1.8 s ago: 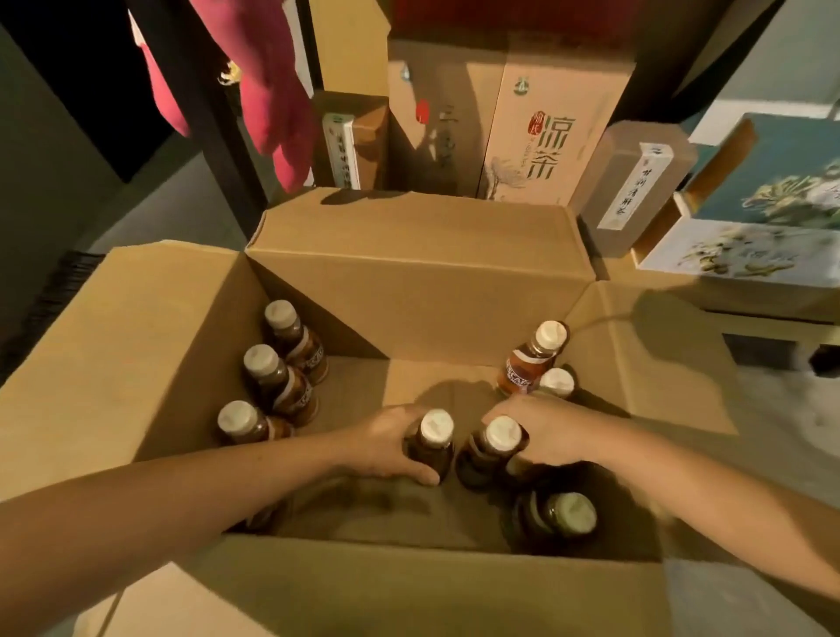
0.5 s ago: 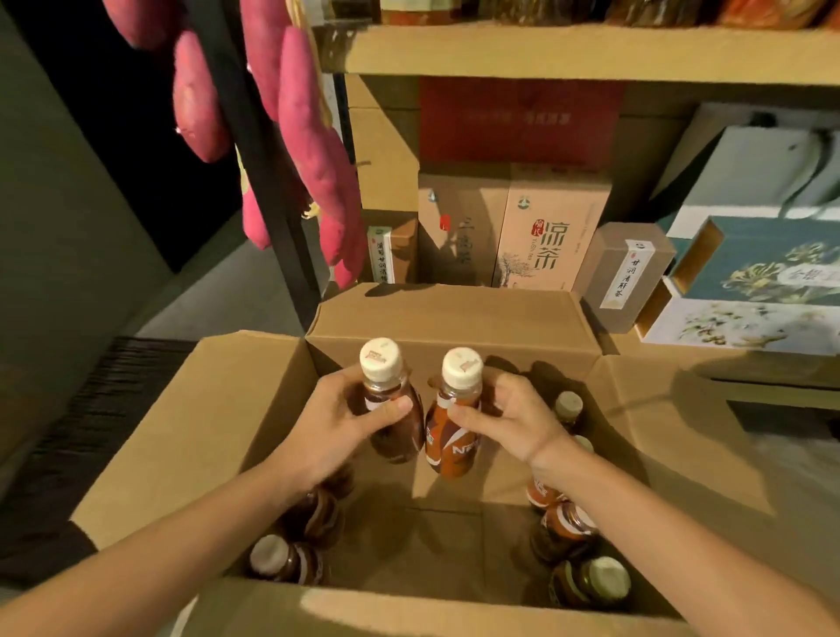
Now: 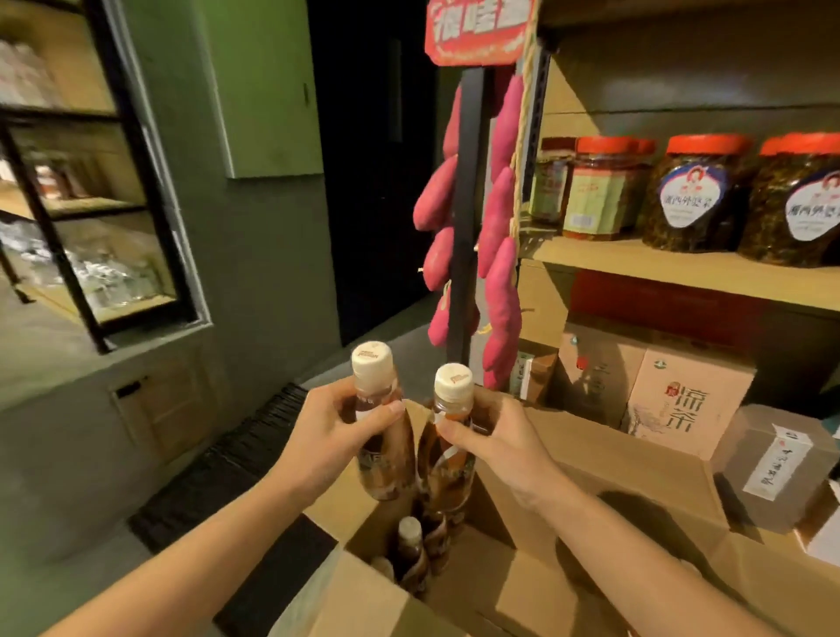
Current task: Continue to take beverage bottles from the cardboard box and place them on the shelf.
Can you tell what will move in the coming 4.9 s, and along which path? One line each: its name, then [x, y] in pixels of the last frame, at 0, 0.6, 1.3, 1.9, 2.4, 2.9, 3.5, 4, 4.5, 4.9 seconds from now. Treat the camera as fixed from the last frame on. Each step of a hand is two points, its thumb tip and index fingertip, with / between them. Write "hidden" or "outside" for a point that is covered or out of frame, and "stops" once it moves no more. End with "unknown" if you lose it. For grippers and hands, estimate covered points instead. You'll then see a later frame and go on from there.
brown Nescafe coffee bottle: [382, 427] outside outside outside outside outside outside [1, 177] [12, 177] [31, 182]
brown Nescafe coffee bottle: [448, 443] outside outside outside outside outside outside outside [9, 176] [23, 179]
left hand: [398, 403]/[403, 390] outside outside outside outside outside outside outside/[4, 165] [4, 168]/[18, 166] [21, 197]/[34, 193]
right hand: [430, 423]/[431, 396] outside outside outside outside outside outside outside/[10, 163] [7, 167]/[28, 164] [20, 197]/[38, 192]

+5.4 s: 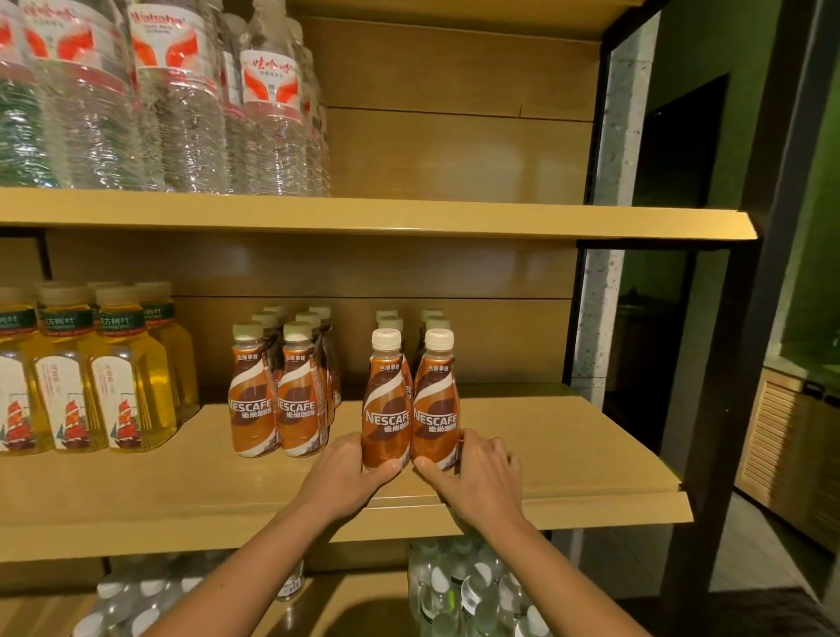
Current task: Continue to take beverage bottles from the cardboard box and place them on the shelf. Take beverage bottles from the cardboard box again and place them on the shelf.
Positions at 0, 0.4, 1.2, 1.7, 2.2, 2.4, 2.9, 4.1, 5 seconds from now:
brown Nescafe coffee bottle: [436, 402] [442, 396] [432, 385] [429, 391] [429, 391] hidden hidden hidden hidden
left hand: [403, 456]/[384, 440] [413, 445]/[393, 420] [412, 436]/[387, 432] [432, 453]/[402, 397] outside unknown
right hand: [416, 452]/[449, 440] [425, 446]/[450, 443] [418, 431]/[443, 426] [465, 453]/[498, 402] outside unknown

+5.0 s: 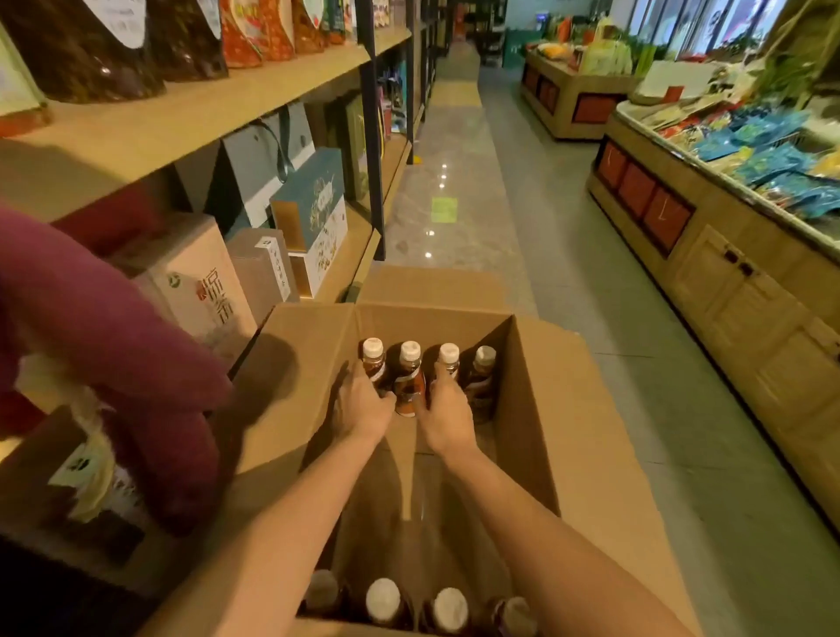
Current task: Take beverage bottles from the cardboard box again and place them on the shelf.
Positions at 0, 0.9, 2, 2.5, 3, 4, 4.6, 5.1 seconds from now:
brown Nescafe coffee bottle: [375, 366] [380, 367] [444, 299] hidden hidden hidden hidden hidden
brown Nescafe coffee bottle: [409, 377] [411, 365] [535, 280] hidden hidden hidden hidden hidden
left hand: [386, 392]/[367, 366] [388, 368]/[371, 352] [497, 232]/[451, 200] unknown
right hand: [413, 394]/[420, 372] [399, 368]/[412, 355] [495, 221]/[518, 185] unknown

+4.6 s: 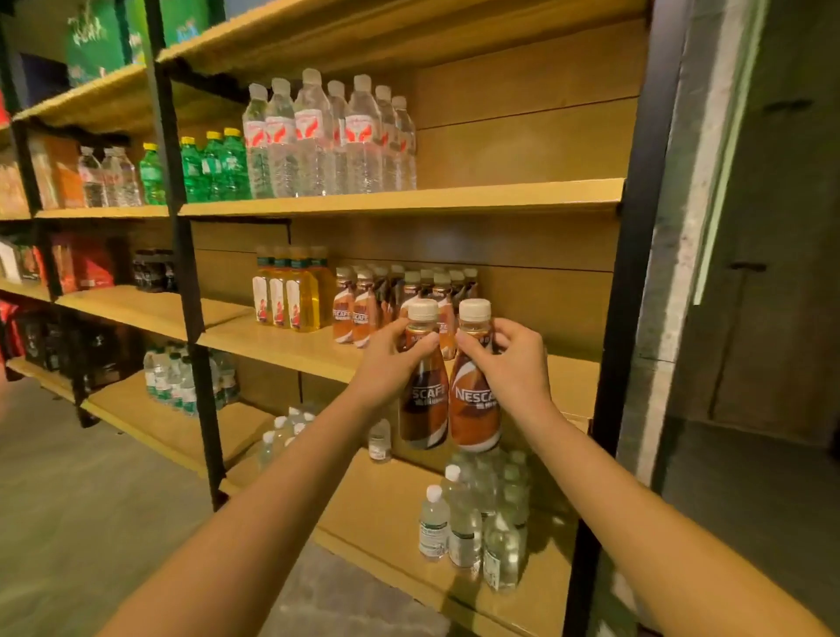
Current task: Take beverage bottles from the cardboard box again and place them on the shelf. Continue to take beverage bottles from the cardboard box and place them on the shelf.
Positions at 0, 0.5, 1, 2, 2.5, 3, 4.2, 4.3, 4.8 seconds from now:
brown Nescafe coffee bottle: [423, 377] [451, 336] [479, 331] [507, 334] [517, 326] [489, 309] hidden hidden hidden
brown Nescafe coffee bottle: [474, 378] [486, 339] [515, 337] [538, 336] [548, 329] [517, 312] hidden hidden hidden
left hand: [439, 330]/[436, 319] [463, 298]/[468, 290] [492, 301]/[494, 294] [503, 364]/[489, 369] [513, 355]/[499, 344] [493, 337]/[490, 329] unknown
right hand: [455, 331]/[467, 319] [480, 299]/[496, 293] [510, 304]/[526, 299] [521, 368]/[552, 376] [532, 358]/[565, 360] [493, 358]/[518, 347] unknown

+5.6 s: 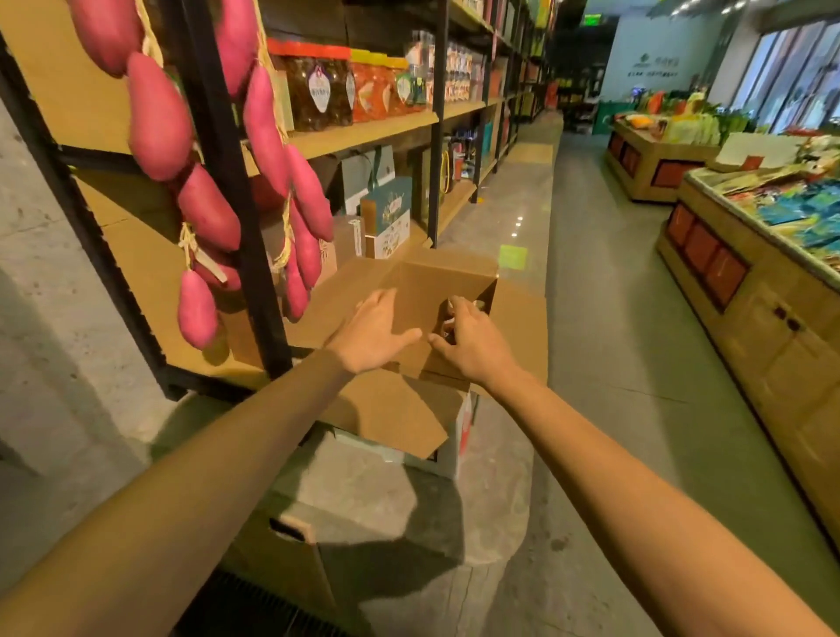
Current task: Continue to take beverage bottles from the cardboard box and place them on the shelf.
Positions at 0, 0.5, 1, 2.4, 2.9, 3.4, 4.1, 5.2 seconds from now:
brown Nescafe coffee bottle: [449, 323] [449, 323] [452, 314] [424, 229] [317, 359] hidden hidden hidden
brown Nescafe coffee bottle: hidden [471, 300] [476, 317] [456, 228] [415, 326] hidden hidden hidden
left hand: [424, 325]/[405, 289] [434, 310]/[424, 289] [452, 314]/[438, 301] [439, 211]/[428, 203] [317, 285]/[284, 275] unknown
right hand: [423, 333]/[447, 298] [442, 314]/[460, 299] [465, 318]/[489, 315] [445, 208]/[454, 199] [321, 288]/[326, 263] unknown

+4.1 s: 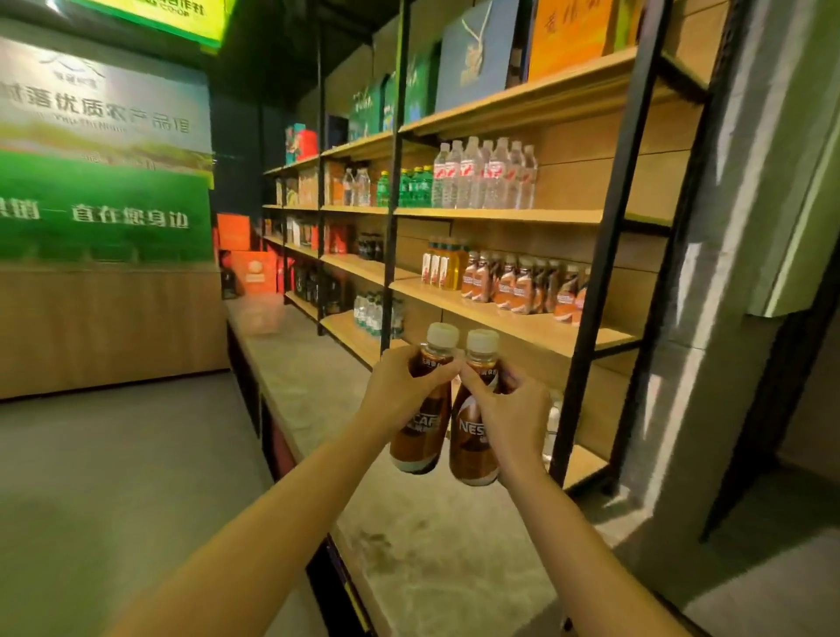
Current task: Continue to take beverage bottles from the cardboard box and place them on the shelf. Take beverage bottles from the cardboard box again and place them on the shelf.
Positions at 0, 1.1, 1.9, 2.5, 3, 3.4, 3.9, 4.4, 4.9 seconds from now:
brown Nescafe coffee bottle: [425, 401] [512, 286] [542, 293] [563, 299] [568, 298] [544, 283] hidden hidden hidden
brown Nescafe coffee bottle: [476, 410] [528, 288] [559, 297] [578, 300] [587, 302] [573, 294] [573, 294] hidden hidden
left hand: [459, 359]/[453, 352] [526, 271]/[528, 270] [550, 293]/[554, 285] [559, 316]/[554, 318] [564, 309]/[562, 321] [543, 299]/[547, 297] [580, 334]/[619, 312] outside unknown
right hand: [456, 358]/[469, 345] [529, 270]/[539, 270] [549, 298]/[579, 296] [558, 315]/[583, 327] [567, 315]/[596, 326] [538, 309]/[560, 300] [612, 341]/[653, 328] unknown

